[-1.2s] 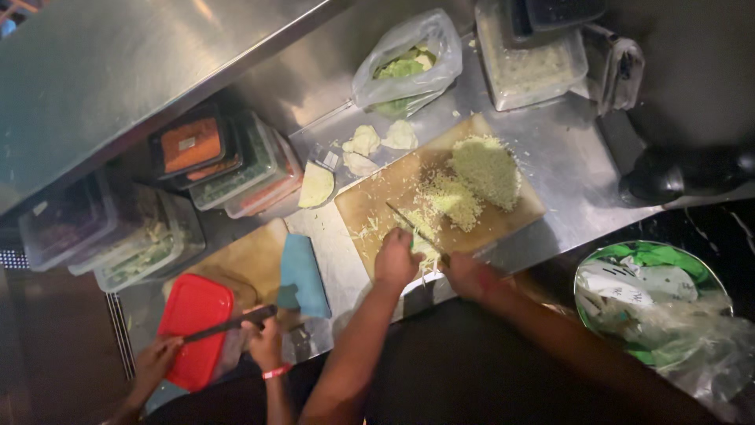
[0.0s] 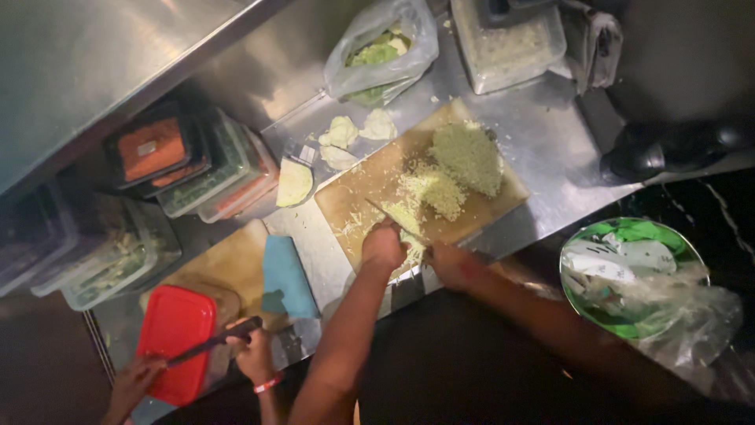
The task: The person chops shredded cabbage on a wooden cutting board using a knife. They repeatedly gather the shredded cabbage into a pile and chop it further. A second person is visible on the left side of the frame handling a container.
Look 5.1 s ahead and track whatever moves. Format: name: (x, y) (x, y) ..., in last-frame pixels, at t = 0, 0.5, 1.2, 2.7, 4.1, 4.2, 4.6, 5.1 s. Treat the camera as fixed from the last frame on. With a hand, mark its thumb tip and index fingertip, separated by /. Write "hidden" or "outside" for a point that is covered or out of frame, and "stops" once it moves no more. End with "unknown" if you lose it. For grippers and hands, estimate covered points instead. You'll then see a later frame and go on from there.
kitchen knife with dark handle: (401, 227) (402, 233) (402, 226) (400, 233) (459, 206) (468, 208) (446, 221) (396, 225)
bunch of shredded cabbage strips: (403, 233) (399, 229) (400, 234) (389, 226) (392, 255) (392, 255) (387, 253) (379, 247)
left hand: (407, 248)/(396, 232) (406, 247)/(394, 231) (406, 257)/(391, 235) (404, 255)/(394, 233) (402, 192)/(408, 182) (405, 186)/(413, 181) (370, 228)/(375, 217) (398, 250)/(379, 229)
right hand: (428, 261)/(434, 263) (427, 267)/(434, 260) (425, 253)/(430, 249) (426, 269)/(434, 263) (472, 252)/(480, 252) (485, 260)/(495, 257) (466, 265)/(477, 266) (424, 257)/(430, 250)

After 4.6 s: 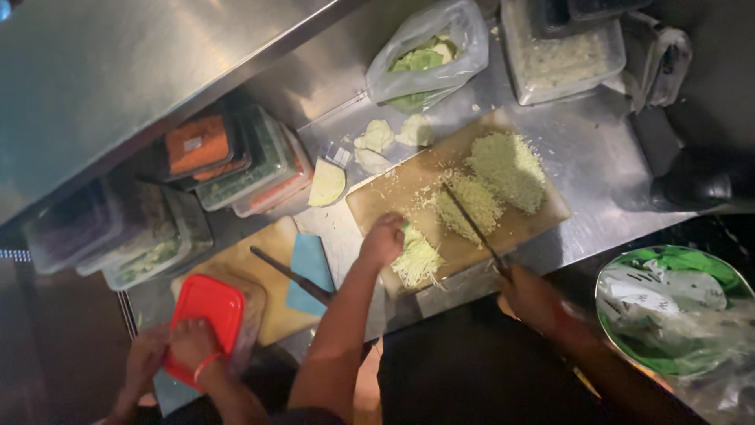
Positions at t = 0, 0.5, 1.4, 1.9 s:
kitchen knife with dark handle: (478, 231) (426, 231) (449, 233) (462, 236)
left hand: (399, 232)/(405, 221) (427, 257)/(409, 234) (417, 274)/(409, 273) (411, 262)/(402, 252)
right hand: (497, 278)/(508, 280) (452, 266)/(459, 259) (469, 272)/(482, 275) (481, 273)/(493, 272)

